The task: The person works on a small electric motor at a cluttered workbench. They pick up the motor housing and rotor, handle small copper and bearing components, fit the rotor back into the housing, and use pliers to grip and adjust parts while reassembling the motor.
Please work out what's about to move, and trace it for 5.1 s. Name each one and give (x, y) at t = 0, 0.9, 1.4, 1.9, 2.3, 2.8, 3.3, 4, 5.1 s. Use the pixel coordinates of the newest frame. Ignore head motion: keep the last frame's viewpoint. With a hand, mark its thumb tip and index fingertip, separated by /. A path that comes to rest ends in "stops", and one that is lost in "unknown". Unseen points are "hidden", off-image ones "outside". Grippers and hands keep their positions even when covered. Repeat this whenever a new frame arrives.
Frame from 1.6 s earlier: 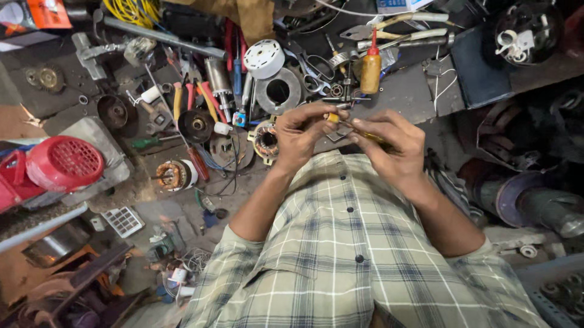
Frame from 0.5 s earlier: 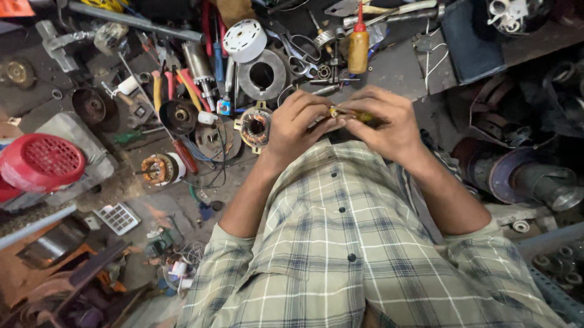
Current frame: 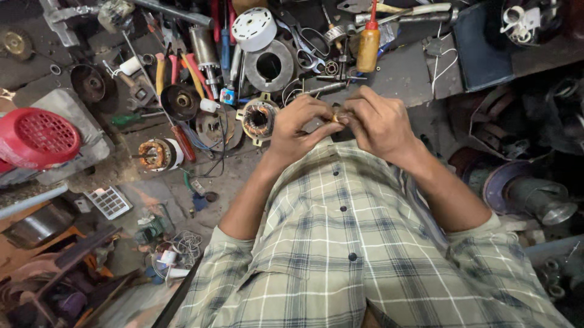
small brass bushing: (335, 117) (317, 117) (310, 131) (301, 158) (266, 154) (160, 145) (157, 150) (176, 147) hidden
small yellow-handled screwdriver: (351, 114) (415, 63) hidden hidden hidden (373, 40) (356, 72) stops
motor body with copper windings and shaft: (161, 155) (161, 155) (161, 155) (161, 155) (161, 155) (161, 155) (161, 155) (175, 154) (184, 148)
left hand: (340, 128)/(331, 116) (320, 124)/(312, 110) (314, 135)/(306, 122) (303, 164)/(296, 153) (267, 159)/(257, 149) (163, 149)/(153, 144) (165, 151)/(154, 149) (184, 154)/(175, 148) (166, 143)/(177, 138)
right hand: (346, 115)/(350, 106) (395, 63)/(397, 48) (321, 137)/(315, 125) (308, 162)/(311, 152) (302, 134)/(303, 133) (379, 60)/(372, 47) (243, 106)/(238, 94) (184, 151)/(178, 144) (189, 149)/(178, 141)

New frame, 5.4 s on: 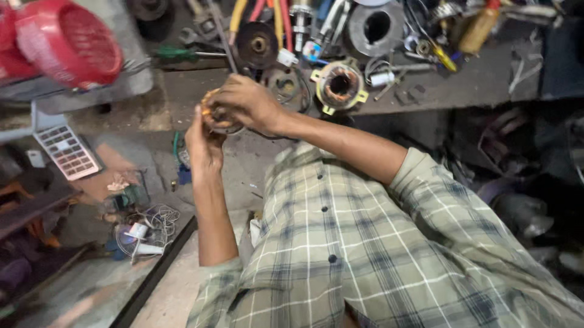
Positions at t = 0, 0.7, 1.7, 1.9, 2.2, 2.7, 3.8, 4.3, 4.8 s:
motor body with copper windings and shaft: (222, 111) (362, 74) (430, 70) (430, 73) (462, 73) (356, 198) (239, 193) (239, 176) (256, 158)
black round motor end cap: (257, 44) (257, 44) (257, 44) (257, 44) (257, 44) (257, 44) (257, 44) (263, 43) (284, 28)
left hand: (194, 106)/(210, 100) (321, 43)/(350, 48) (406, 53)/(419, 49) (403, 59)/(415, 56) (426, 65)/(442, 52) (330, 215)/(336, 174) (210, 203)/(228, 176) (210, 181)/(229, 162) (230, 160)/(246, 148)
right hand: (224, 114)/(211, 102) (368, 86)/(370, 63) unknown

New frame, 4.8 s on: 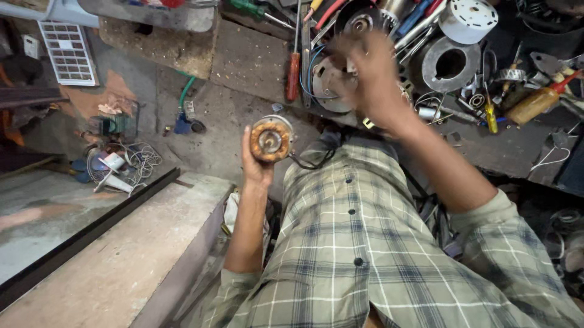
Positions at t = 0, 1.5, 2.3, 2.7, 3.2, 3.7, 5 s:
motor body with copper windings and shaft: (271, 138) (252, 74) (253, 78) (253, 74) (252, 73) (257, 73) (251, 111)
left hand: (245, 131)/(264, 125) (251, 62)/(242, 48) (242, 51)/(240, 35) (245, 62)/(236, 42) (231, 60)/(235, 40) (245, 54)/(242, 33) (217, 109)/(242, 92)
right hand: (327, 87)/(327, 51) (248, 74)/(254, 63) (245, 73)/(238, 58) (326, 94)/(324, 87) (310, 81)/(314, 72) (252, 63)/(249, 52) (265, 138)/(249, 79)

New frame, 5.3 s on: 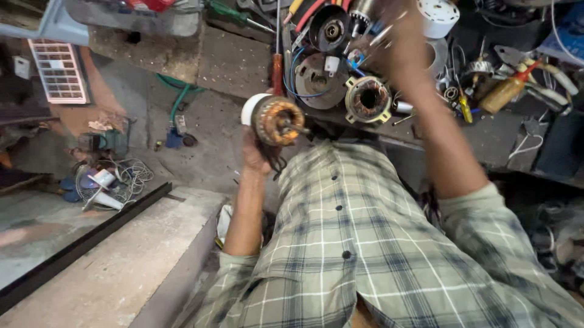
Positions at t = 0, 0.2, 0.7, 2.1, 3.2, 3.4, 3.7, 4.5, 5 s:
motor body with copper windings and shaft: (274, 119) (294, 107) (323, 107) (368, 122) (365, 116) (372, 113) (372, 108) (371, 109) (396, 100)
white slotted motor end cover: (436, 16) (426, 9) (432, 112) (435, 124) (419, 144) (415, 139) (412, 133) (409, 152) (433, 155)
left hand: (243, 124)/(270, 97) (266, 110)/(290, 89) (312, 124)/(313, 97) (382, 146)/(341, 86) (334, 122)/(358, 98) (340, 121)/(367, 91) (336, 111)/(367, 87) (308, 116)/(361, 77) (326, 105)/(371, 71)
right hand: (356, 49)/(368, 4) (409, 24)/outside (441, 135)/(441, 59) (444, 145)/(425, 83) (374, 166)/(433, 105) (370, 156)/(430, 99) (364, 146)/(428, 91) (368, 168)/(421, 115) (377, 172)/(464, 118)

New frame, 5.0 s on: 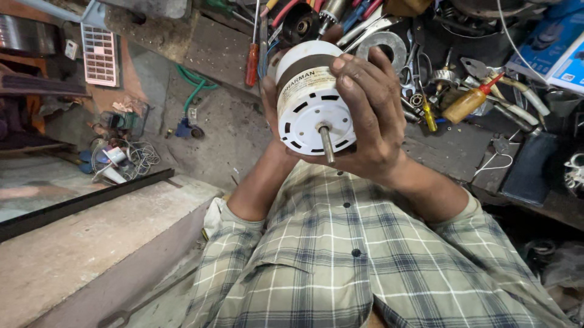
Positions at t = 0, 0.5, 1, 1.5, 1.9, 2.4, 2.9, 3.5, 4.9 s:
motor body with copper windings and shaft: (312, 75) (314, 71) (319, 71) (325, 68) (323, 65) (324, 63) (329, 67) (334, 60) (329, 59)
white slotted motor end cover: (317, 116) (319, 117) (322, 112) (326, 112) (325, 109) (338, 94) (335, 107) (340, 103) (334, 101)
left hand: (258, 77)/(303, 51) (262, 68)/(315, 43) (272, 65)/(323, 57) (276, 58)/(327, 52) (276, 59)/(329, 51) (272, 58)/(327, 49) (312, 127)/(304, 57) (313, 112)/(312, 51) (310, 107)/(307, 45)
right hand: (293, 143)/(345, 82) (292, 148)/(347, 87) (299, 141)/(337, 77) (301, 141)/(352, 78) (303, 159)/(351, 70) (345, 94)/(345, 39) (339, 107)/(351, 49) (350, 99)/(354, 49) (350, 101)/(365, 37)

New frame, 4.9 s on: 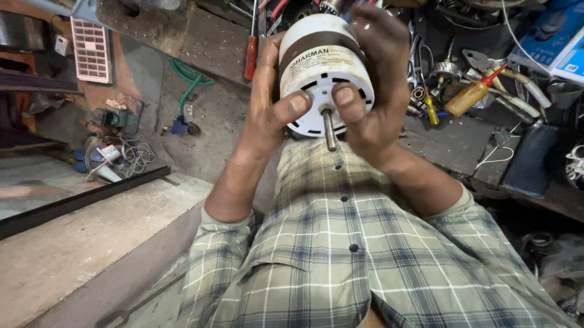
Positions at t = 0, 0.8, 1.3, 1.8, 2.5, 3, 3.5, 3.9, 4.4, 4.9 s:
motor body with copper windings and shaft: (321, 49) (310, 87) (265, 89) (240, 79) (298, 35) (302, 31) (289, 39) (287, 45) (287, 52) (288, 57)
white slotted motor end cover: (327, 94) (316, 120) (262, 113) (232, 95) (285, 48) (294, 45) (287, 56) (295, 67) (286, 66) (270, 59)
metal hammer: hidden hidden hidden outside (406, 62) (354, 96) (355, 98) (357, 68) (386, 91) (364, 85)
left hand: (301, 100)/(299, 36) (317, 147)/(284, 64) (243, 112)/(248, 77) (209, 88)/(227, 77) (265, 33)/(285, 25) (274, 32)/(288, 26) (273, 45)/(278, 24) (293, 66)/(275, 23) (275, 56)/(280, 38) (251, 52)/(265, 40)
right hand: (342, 92)/(357, 26) (317, 146)/(335, 52) unknown

